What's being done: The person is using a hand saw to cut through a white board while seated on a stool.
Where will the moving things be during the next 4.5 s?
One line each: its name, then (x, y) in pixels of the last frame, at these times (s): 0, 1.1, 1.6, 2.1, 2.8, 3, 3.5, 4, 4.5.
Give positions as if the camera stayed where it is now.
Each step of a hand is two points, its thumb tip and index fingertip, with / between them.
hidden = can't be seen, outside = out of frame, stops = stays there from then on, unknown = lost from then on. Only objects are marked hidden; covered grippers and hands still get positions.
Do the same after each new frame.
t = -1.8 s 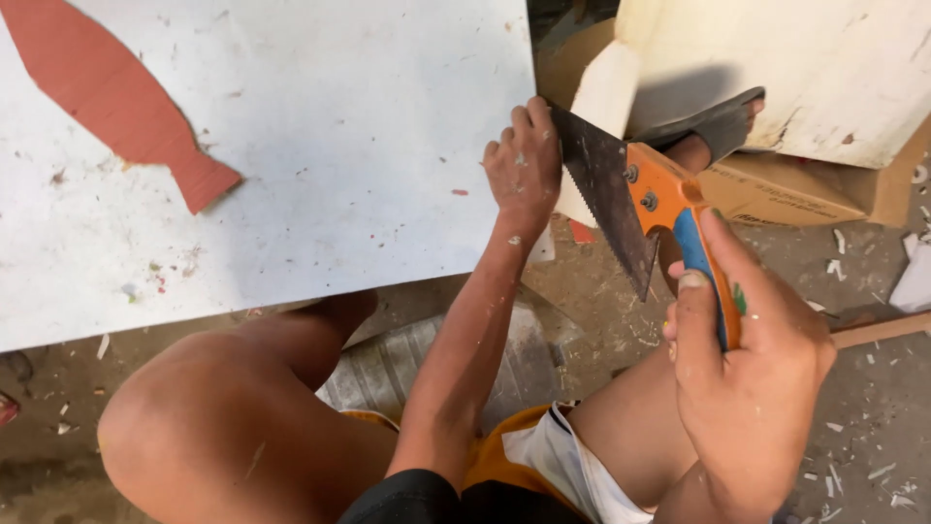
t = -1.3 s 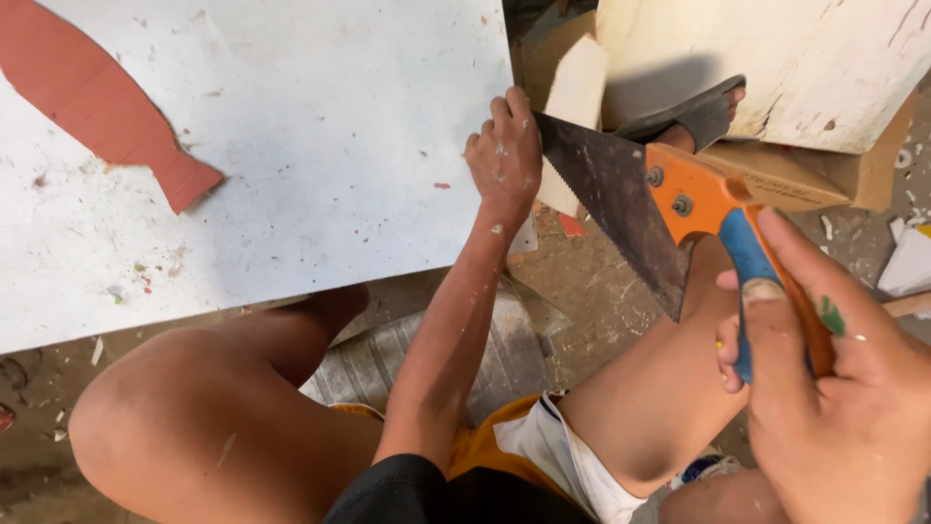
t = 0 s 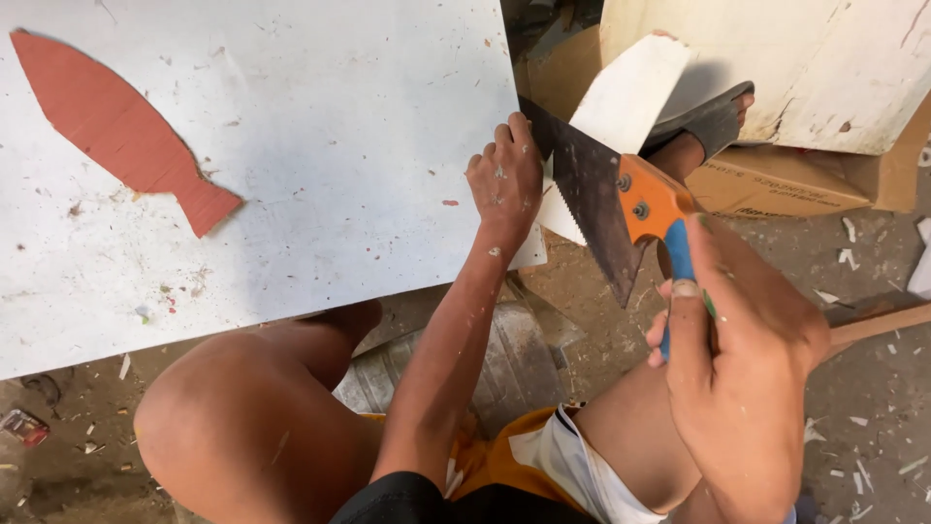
hand saw with orange and blue handle: (618, 201) (596, 235) (575, 232) (632, 303) (570, 164) (584, 162) (587, 164) (642, 149) (509, 163)
white board with curved edge: (611, 116) (572, 125) (585, 129) (593, 131) (583, 106) (586, 95) (613, 96) (501, 76) (554, 96)
left hand: (508, 137)/(519, 145) (522, 149)/(518, 163) (520, 142)/(515, 162) (500, 165)/(524, 160) (510, 152)/(527, 155) (539, 143)/(532, 151) (527, 131)/(508, 169) (426, 112)/(454, 156) (466, 120)/(455, 194)
right hand: (709, 274)/(672, 226) (636, 346)/(684, 290) (592, 353)/(621, 306) (726, 442)/(726, 374) (594, 230)/(610, 169) (620, 257)/(651, 207) (628, 285)/(682, 225) (631, 274)/(664, 247) (580, 246)/(563, 241)

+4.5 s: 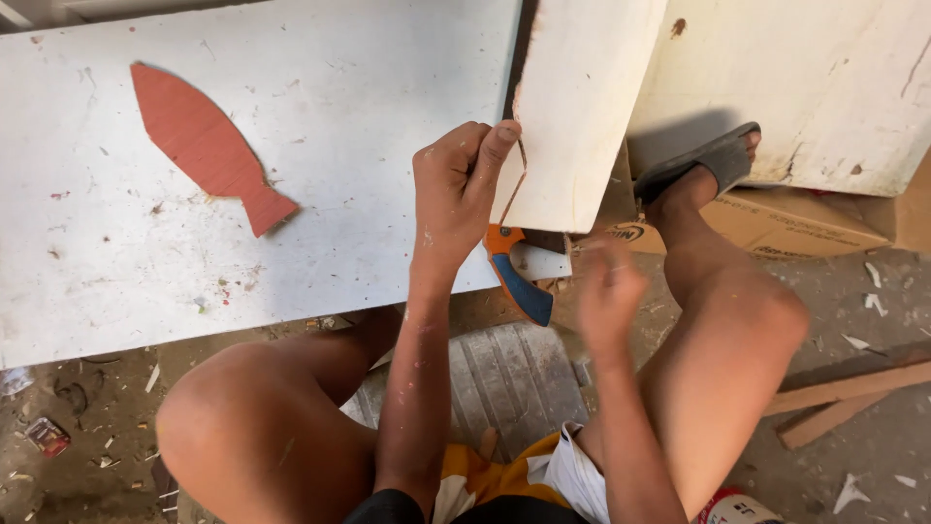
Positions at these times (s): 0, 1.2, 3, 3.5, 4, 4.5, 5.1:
white board with curved edge: (579, 102) (691, 189) (739, 200) (766, 201) (775, 215) (724, 187) (683, 182)
small white board offcut: hidden (592, 290) (488, 217) hidden hidden hidden hidden
left hand: (506, 120)/(493, 185) (627, 228)/(618, 279) (514, 201)/(522, 201) (652, 269)/(664, 273) (641, 252)/(650, 251) (621, 249)/(631, 231) (597, 223)/(608, 229)
right hand: (599, 250)/(583, 246) (709, 232)/(648, 260) (740, 245)/(686, 252) (746, 263)/(683, 272) (762, 270)/(698, 275) (720, 251)/(679, 292) (691, 260)/(657, 301)

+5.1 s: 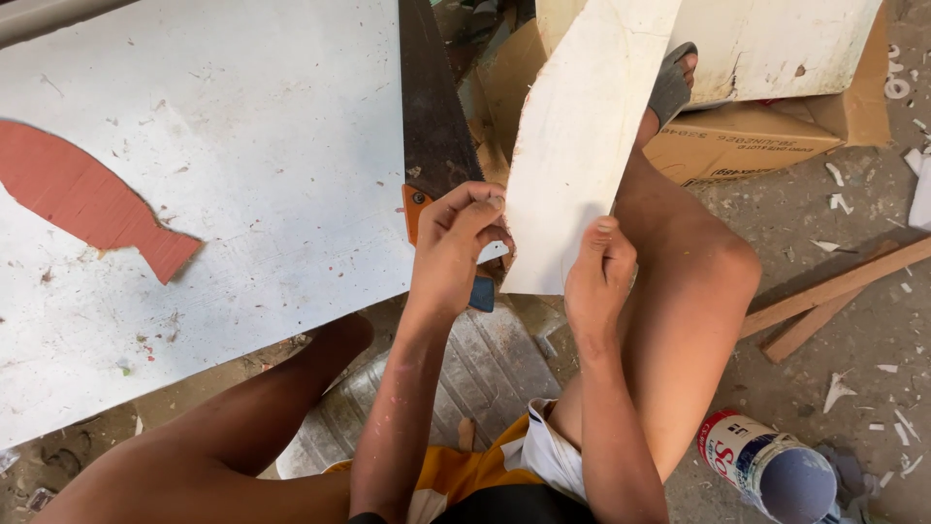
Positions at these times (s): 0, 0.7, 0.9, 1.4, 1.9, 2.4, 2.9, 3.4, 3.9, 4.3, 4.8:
hand saw with orange and blue handle: (436, 153) (436, 153) (450, 197) (505, 163) (578, 169) (528, 178) (521, 185) (500, 139) (498, 142) (489, 128) (528, 87)
white board with curved edge: (582, 138) (447, 169) (381, 161) (367, 208) (434, 241) (446, 239) (439, 237) (443, 240) stops
left hand: (496, 204)/(510, 208) (401, 162)/(419, 153) (334, 169)/(344, 148) (331, 191)/(349, 190) (460, 186)/(466, 170) (481, 179)/(480, 165) (473, 173)/(468, 154) (476, 175)/(473, 165) (479, 177)/(478, 176) (470, 172)/(466, 183) (470, 173)/(465, 177)
right hand: (611, 219)/(588, 267) (535, 227)/(503, 265) (462, 283)/(471, 280) (547, 244)/(550, 249) (609, 285)/(610, 276) (565, 262)/(563, 272) (568, 277)/(584, 294) (547, 204)/(550, 221) (549, 210)/(548, 218) (530, 149)/(539, 165) (563, 148)/(577, 173)

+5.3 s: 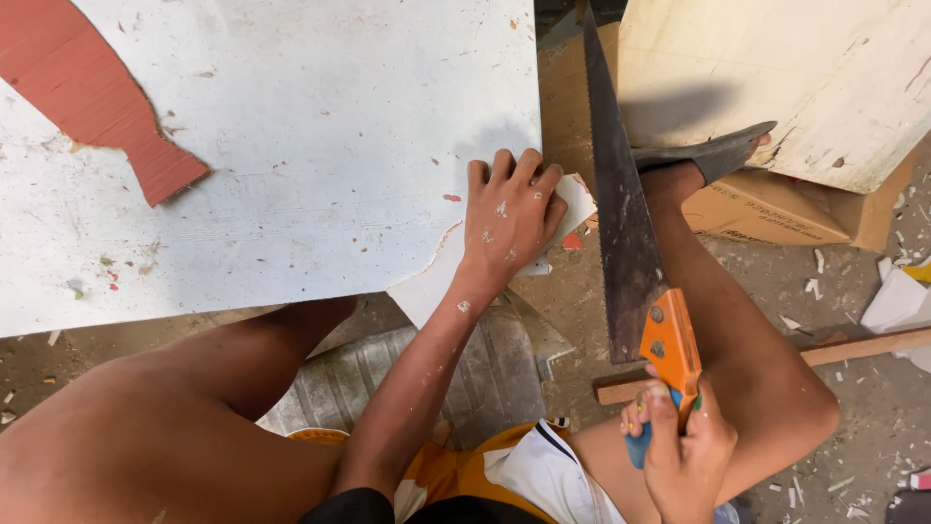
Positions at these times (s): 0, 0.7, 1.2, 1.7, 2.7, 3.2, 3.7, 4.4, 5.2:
hand saw with orange and blue handle: (633, 262) (600, 270) (609, 289) (605, 273) (607, 242) (593, 182) (597, 165) (617, 280) (588, 196)
white board with curved edge: (484, 247) (473, 258) (471, 259) (470, 258) (471, 257) (470, 260) (475, 258) (475, 258) (478, 266)
left hand: (546, 187)/(546, 183) (551, 192)/(546, 193) (530, 187)/(541, 193) (531, 187)/(540, 197) (544, 183)/(550, 192) (555, 186)/(555, 184) (547, 182)/(554, 183) (544, 184)/(559, 181) (560, 182)/(558, 168)
right hand: (659, 387)/(650, 381) (613, 389)/(643, 341) (620, 412)/(653, 368) (616, 390)/(647, 347) (627, 350)/(657, 298) (618, 286)/(644, 228) (624, 265)/(648, 201) (646, 390)/(670, 330) (607, 276)/(625, 204)

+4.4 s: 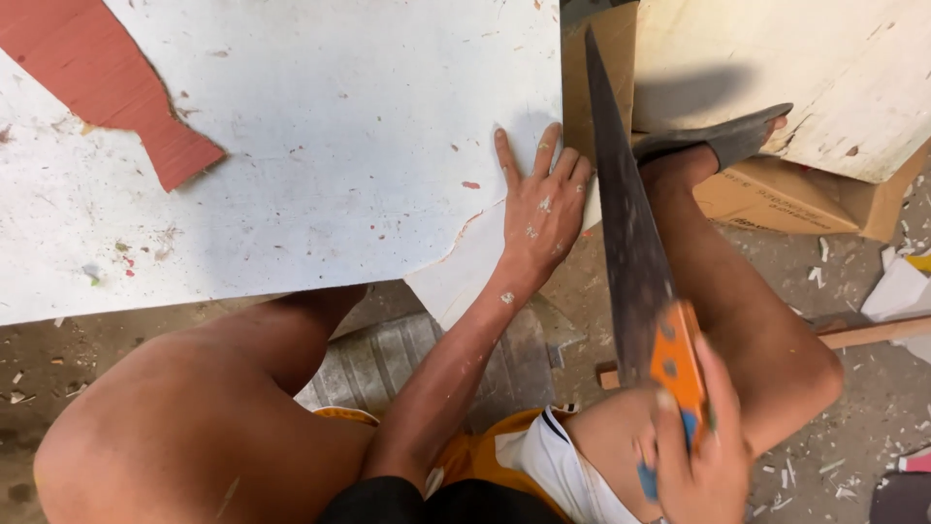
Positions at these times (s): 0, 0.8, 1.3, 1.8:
hand saw with orange and blue handle: (640, 277) (614, 192) (627, 224) (674, 314)
left hand: (563, 177)/(578, 173) (579, 174)/(577, 160) (569, 174)/(573, 163) (555, 179)/(573, 150)
right hand: (667, 386)/(692, 327) (631, 273)/(653, 201) (641, 331)/(664, 254) (724, 445)/(730, 332)

